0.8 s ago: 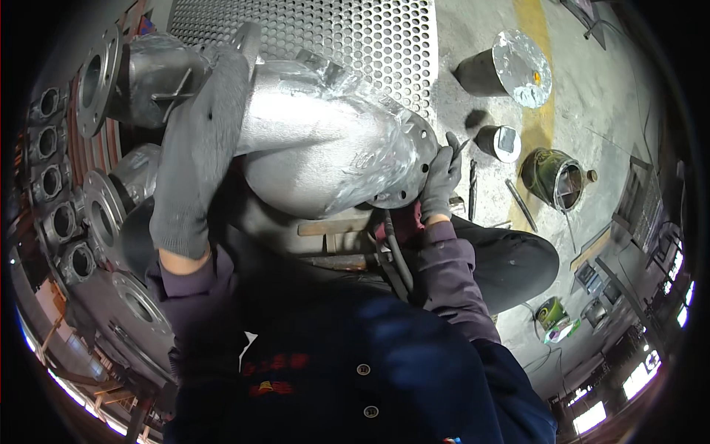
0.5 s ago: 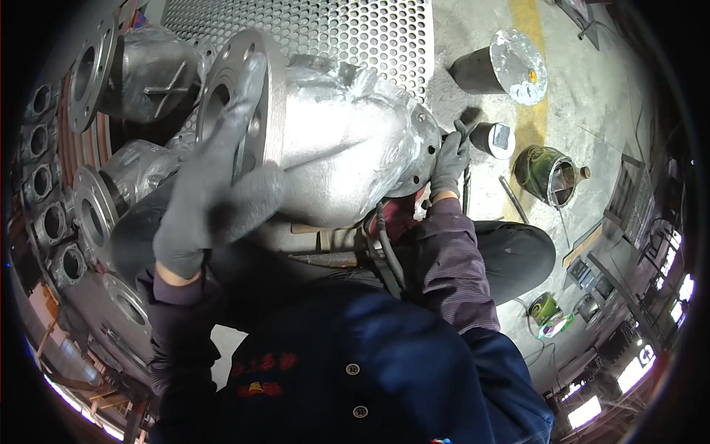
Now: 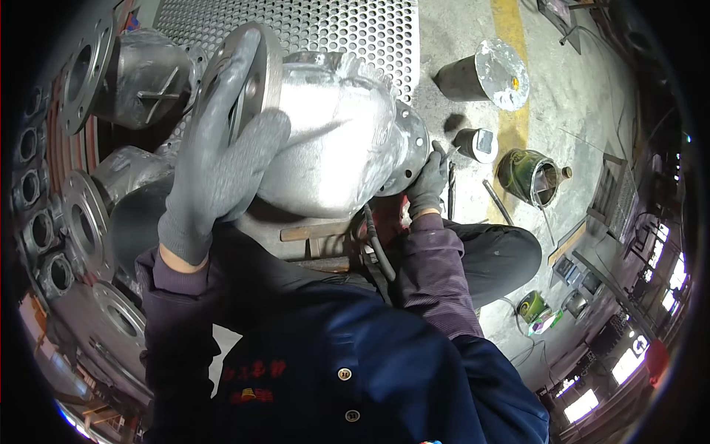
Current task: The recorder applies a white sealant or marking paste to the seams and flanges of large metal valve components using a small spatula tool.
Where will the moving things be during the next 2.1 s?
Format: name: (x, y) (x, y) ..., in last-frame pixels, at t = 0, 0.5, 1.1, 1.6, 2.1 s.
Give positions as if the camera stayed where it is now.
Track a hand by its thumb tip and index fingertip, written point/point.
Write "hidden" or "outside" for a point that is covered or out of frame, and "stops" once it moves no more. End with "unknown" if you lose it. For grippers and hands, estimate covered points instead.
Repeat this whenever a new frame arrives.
large silver flanged valve body: (322, 135) (331, 124) (357, 118) (317, 127) (343, 125)
small metal spatula: (448, 155) (504, 121) (471, 161) (476, 127) (488, 138)
small white can of paste: (478, 144) (478, 144) (478, 144) (487, 116) (495, 112)
left hand: (278, 120)/(254, 40) (282, 105)/(303, 61) (260, 104)/(267, 46) (210, 135)/(201, 89) (241, 84)/(245, 46)
right hand: (433, 151)/(435, 137) (497, 143)/(493, 128) (464, 172)/(459, 161) (472, 140)/(464, 131) (502, 175)/(495, 167)

